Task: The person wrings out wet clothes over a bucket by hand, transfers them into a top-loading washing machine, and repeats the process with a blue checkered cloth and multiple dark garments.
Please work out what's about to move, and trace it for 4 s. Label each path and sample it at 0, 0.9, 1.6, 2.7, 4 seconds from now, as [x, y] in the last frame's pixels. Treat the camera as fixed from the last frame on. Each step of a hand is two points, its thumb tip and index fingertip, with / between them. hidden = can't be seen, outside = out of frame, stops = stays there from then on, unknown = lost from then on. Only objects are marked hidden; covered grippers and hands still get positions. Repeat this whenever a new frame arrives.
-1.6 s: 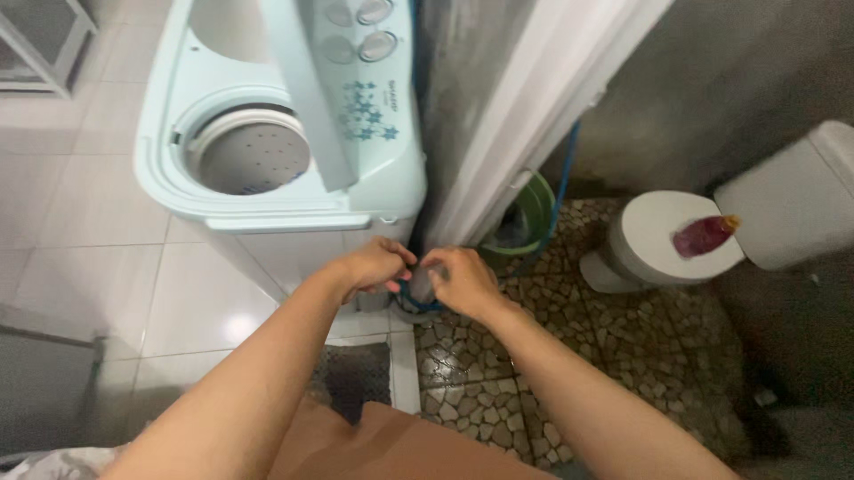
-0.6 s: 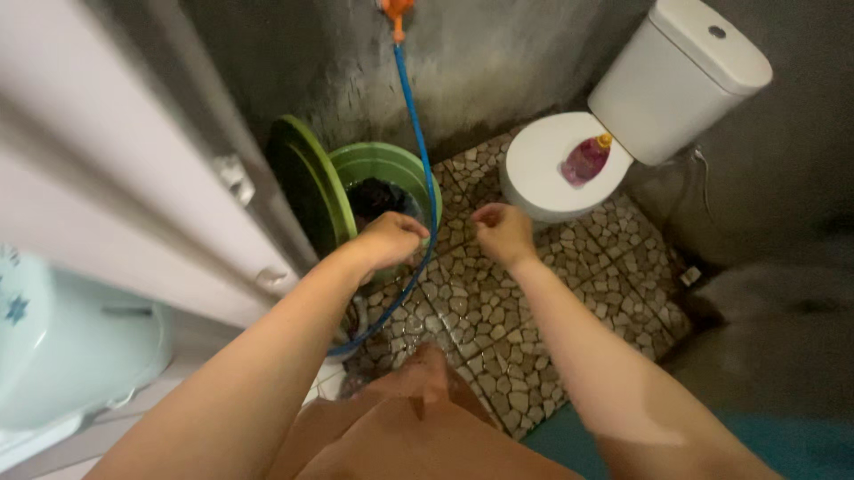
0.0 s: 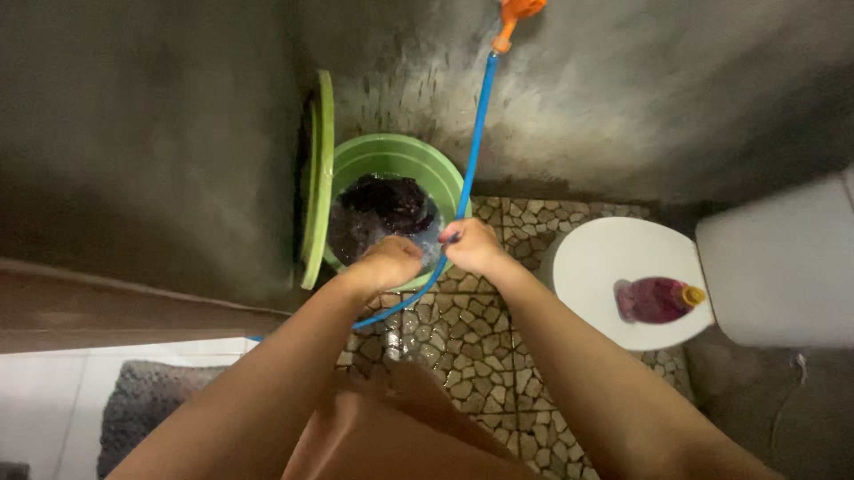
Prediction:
dark garment with pink pattern: [380, 204] [390, 217] [405, 221] [445, 149] [466, 94]
left hand: [421, 261]/[420, 257] [388, 252]/[383, 241] [390, 256]/[381, 244] [448, 213]/[375, 135] outside
right hand: [448, 247]/[442, 238] [397, 236]/[399, 204] [391, 256]/[399, 246] [465, 115]/[450, 111] [461, 58]/outside

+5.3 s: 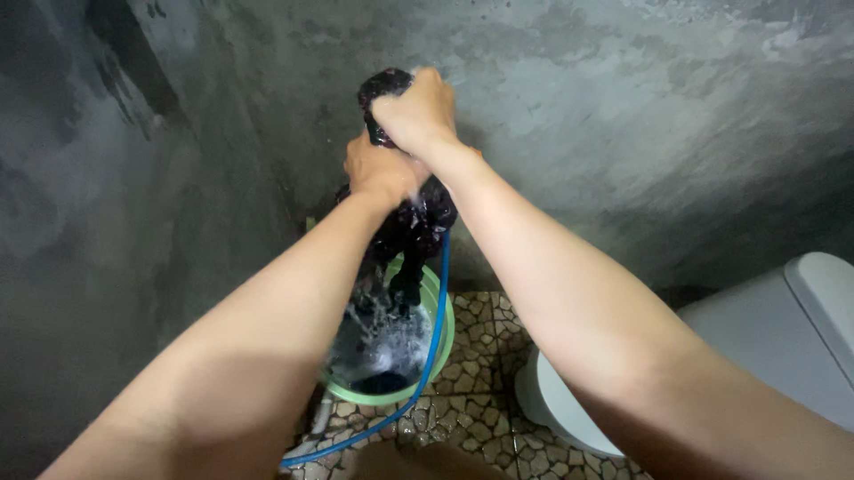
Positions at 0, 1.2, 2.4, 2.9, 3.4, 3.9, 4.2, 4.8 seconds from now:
dark garment with pink pattern: [404, 200] [388, 99] [317, 51] [302, 86] [295, 69] [278, 57] [273, 59] [317, 86]
left hand: [435, 150]/[399, 139] [428, 111]/[387, 62] [353, 67]/[324, 51] [360, 102]/[331, 93] [358, 109]/[341, 103] [319, 89]/[302, 94] [322, 105]/[312, 106] [365, 120]/[307, 116]
right hand: [387, 100]/[404, 89] [375, 121]/[378, 106] [425, 142]/[406, 179] [396, 115]/[351, 114] [389, 101]/[365, 109] [360, 79]/[331, 94] [352, 103]/[338, 113] [361, 90]/[328, 112]

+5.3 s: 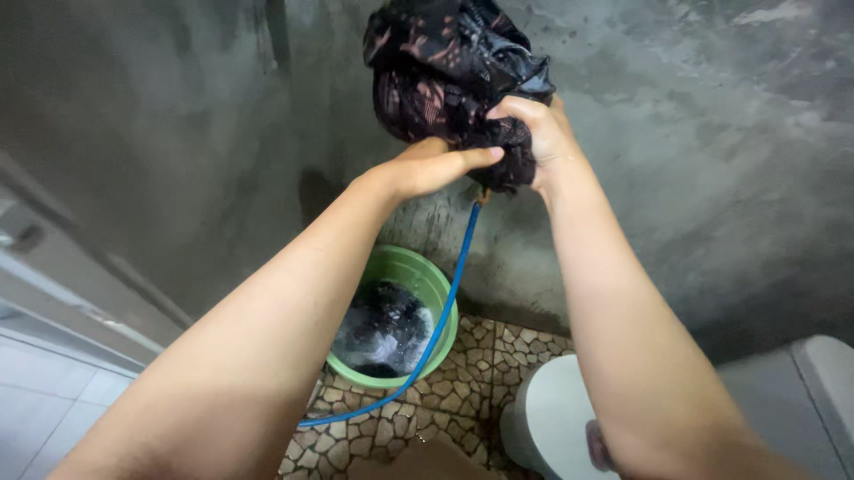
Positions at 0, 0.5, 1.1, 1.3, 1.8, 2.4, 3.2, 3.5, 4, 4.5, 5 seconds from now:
dark garment with pink pattern: [456, 87] [354, 157] [110, 257] outside outside outside outside outside hidden hidden hidden
left hand: [497, 155]/[482, 155] [425, 251]/[462, 218] [109, 332]/[167, 324] [11, 306]/[76, 318] outside outside/[9, 224] outside [59, 339]/[63, 350] [227, 396]/[234, 407] [389, 376]/[391, 384] [369, 365]/[368, 369]
right hand: [500, 112]/[496, 103] [429, 172]/[425, 136] [195, 220]/[196, 183] [27, 217]/[29, 187] outside outside/[10, 135] [39, 317]/[35, 290] [81, 364]/[81, 347] [273, 400]/[278, 399] [423, 381]/[419, 379] [412, 364]/[412, 359]

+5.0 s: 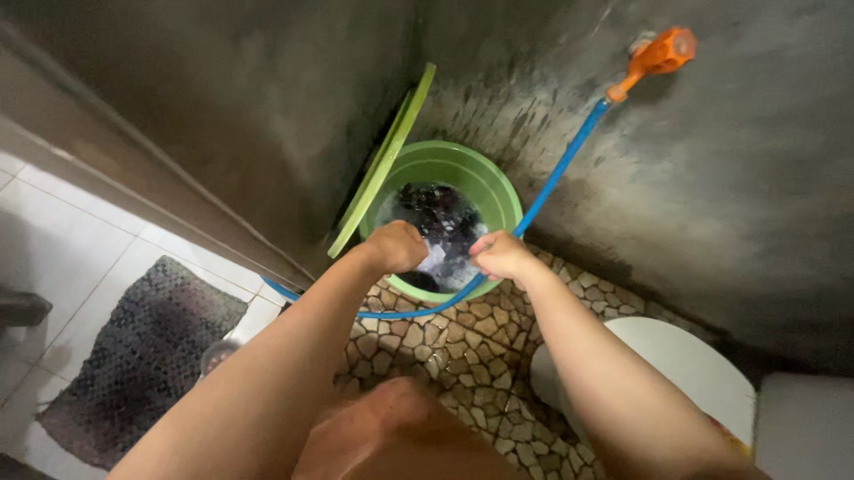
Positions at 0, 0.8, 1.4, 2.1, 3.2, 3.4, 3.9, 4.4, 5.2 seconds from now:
checkered cloth and black garment bundle: [435, 224] [445, 230] [440, 227] [461, 214] outside outside outside outside outside
left hand: [419, 248]/[417, 254] [416, 251]/[419, 246] [418, 255]/[421, 250] [445, 236]/[443, 213] [588, 102]/outside [549, 78]/outside outside outside outside
right hand: [472, 261]/[472, 256] [467, 236]/[483, 247] [441, 240]/[448, 244] [497, 190]/[496, 200] outside outside outside outside outside

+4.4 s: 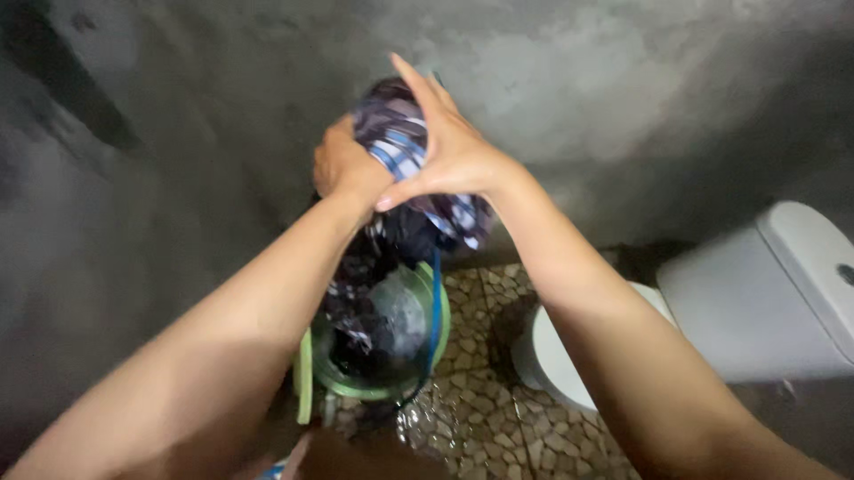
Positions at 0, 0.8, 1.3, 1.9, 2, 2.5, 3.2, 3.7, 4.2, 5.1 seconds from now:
checkered cloth and black garment bundle: [400, 193] [400, 161] [400, 173] [397, 168] [391, 163] [374, 100] [365, 111] [358, 92] [377, 72] [323, 102]
left hand: [394, 143]/[364, 119] [424, 158]/[373, 47] [425, 133]/[399, 103] [423, 119]/[389, 87] [418, 101]/[386, 72] [407, 14]/outside [399, 88]/[357, 17] [381, 62]/[341, 3] [409, 94]/[364, 18] [391, 126]/[379, 110]
right hand: [388, 200]/[401, 55] [399, 110]/[427, 20] [358, 86]/[376, 51] [386, 59]/[416, 31] [393, 109]/[438, 42] [370, 97]/[384, 36] [374, 19]/outside [352, 137]/[349, 101] [379, 79]/[374, 52] unknown

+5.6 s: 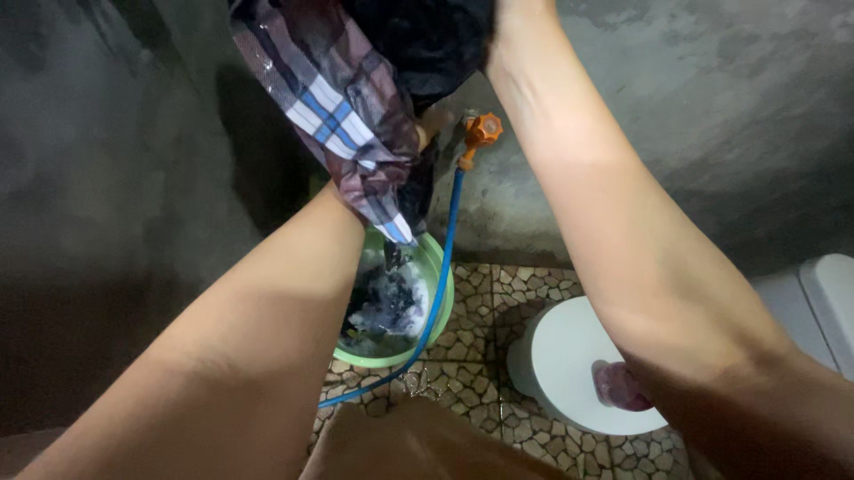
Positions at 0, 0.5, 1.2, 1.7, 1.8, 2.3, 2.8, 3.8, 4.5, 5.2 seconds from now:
checkered cloth and black garment bundle: [367, 87] [365, 78] [404, 73] [407, 61] [413, 61] [421, 37] [354, 63] [383, 92] [381, 106] [392, 10]
left hand: [420, 110]/[411, 92] [396, 112]/[385, 97] [359, 78]/[351, 70] [338, 43]/[327, 37] [346, 15]/[334, 8] outside [372, 122]/[354, 133] [403, 105]/[356, 53] [396, 99]/[351, 73] outside

